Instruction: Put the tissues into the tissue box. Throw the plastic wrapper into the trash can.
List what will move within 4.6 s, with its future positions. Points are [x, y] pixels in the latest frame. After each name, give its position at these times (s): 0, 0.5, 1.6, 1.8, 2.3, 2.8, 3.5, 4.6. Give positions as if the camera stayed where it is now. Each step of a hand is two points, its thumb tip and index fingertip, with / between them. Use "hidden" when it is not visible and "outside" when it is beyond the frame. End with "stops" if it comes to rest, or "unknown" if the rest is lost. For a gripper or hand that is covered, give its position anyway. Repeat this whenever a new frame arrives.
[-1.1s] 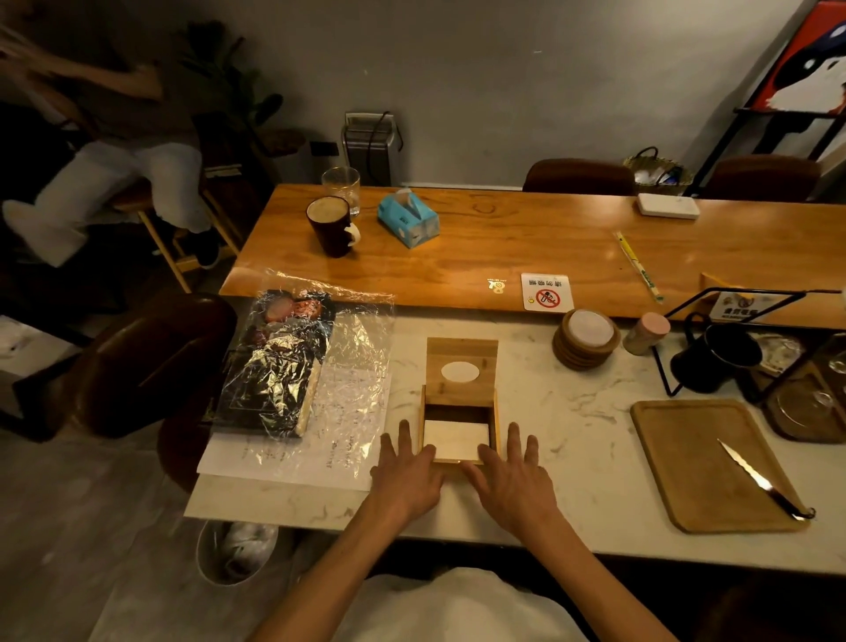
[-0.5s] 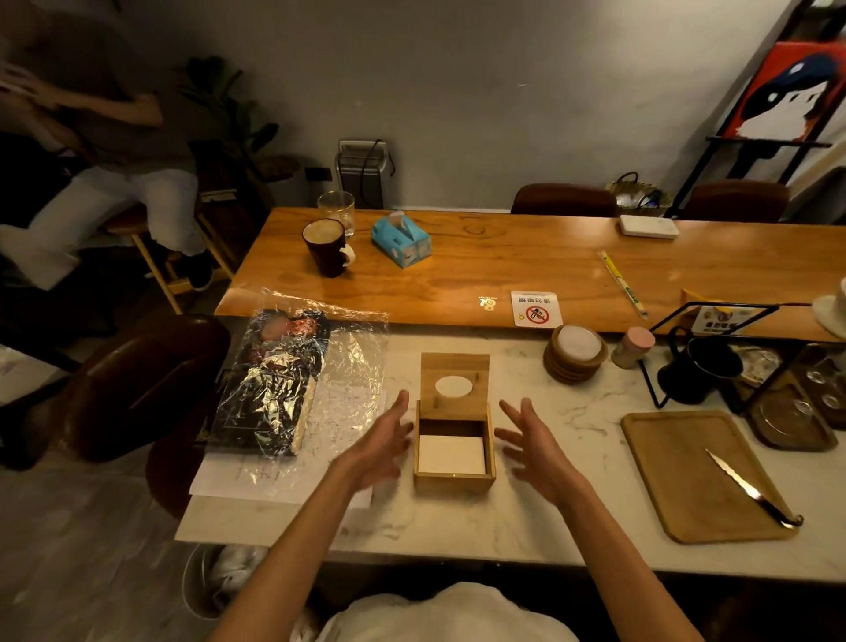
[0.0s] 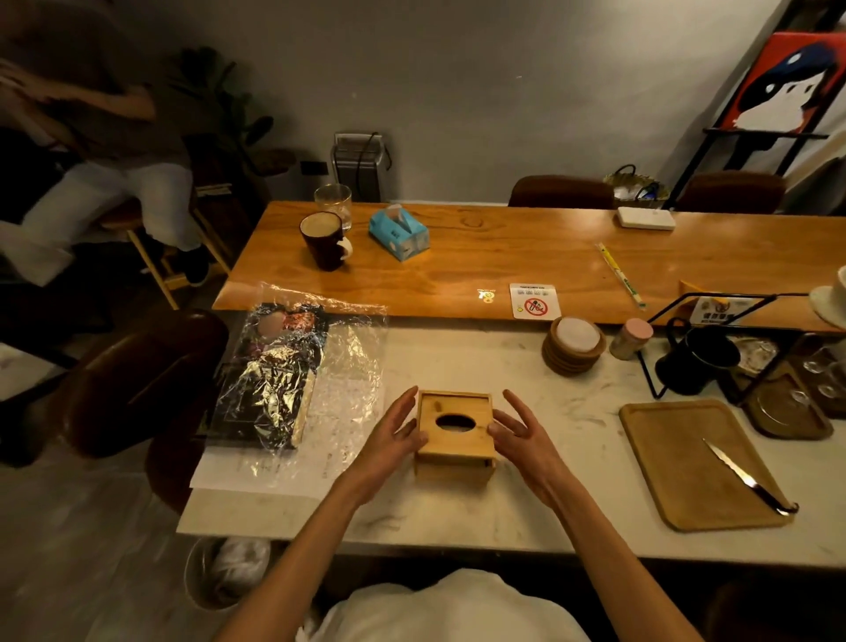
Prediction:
wooden tissue box: [455, 436] [455, 435] [459, 359] [459, 352] [459, 338] stops
clear plastic wrapper: [304, 384] [304, 384] [304, 384] [304, 384] [304, 384] [302, 391] [333, 447] outside
left hand: [429, 434]/[420, 393] [432, 447]/[410, 410] [458, 373]/[429, 345] [453, 366]/[423, 334] [450, 347]/[421, 315] [239, 358]/[213, 344] [258, 432]/[265, 399] outside
right hand: [489, 429]/[501, 394] [473, 446]/[512, 402] [492, 331]/[478, 343] [491, 328]/[485, 341] [488, 307]/[490, 319] [370, 373]/[390, 361] [387, 454]/[407, 397] outside

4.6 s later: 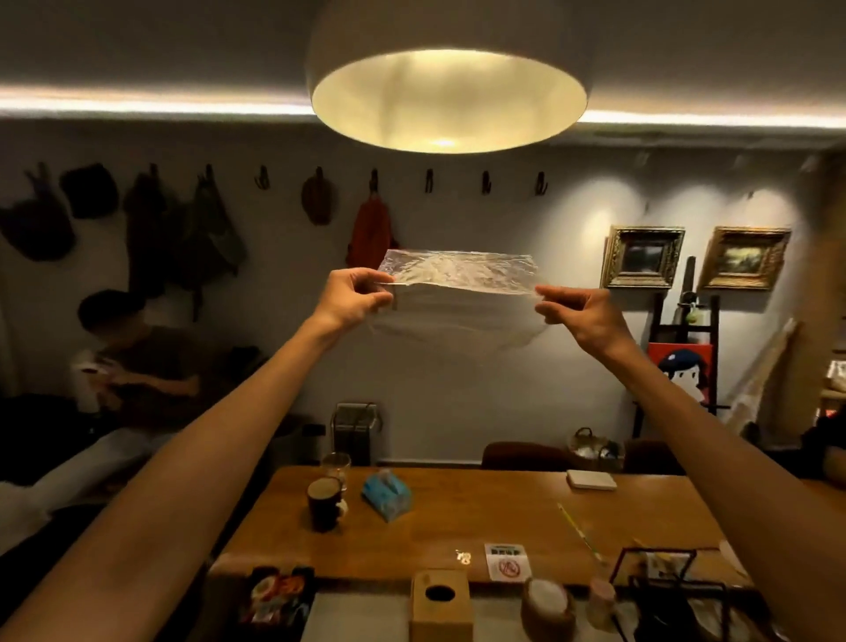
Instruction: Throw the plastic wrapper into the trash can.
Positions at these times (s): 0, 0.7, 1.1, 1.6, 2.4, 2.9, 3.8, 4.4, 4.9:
clear plastic wrapper: [460, 298] [440, 409] [416, 360] [397, 369] [394, 411] [222, 489] outside outside outside
left hand: [388, 301]/[386, 285] [444, 361]/[454, 334] [384, 325]/[392, 329] [335, 364]/[350, 363] [320, 389]/[327, 392] [120, 466]/[153, 441] outside outside outside
right hand: [539, 307]/[541, 288] [472, 311]/[470, 306] [456, 334]/[473, 318] [427, 369]/[414, 360] [434, 380]/[413, 374] [263, 469]/[258, 443] outside outside outside

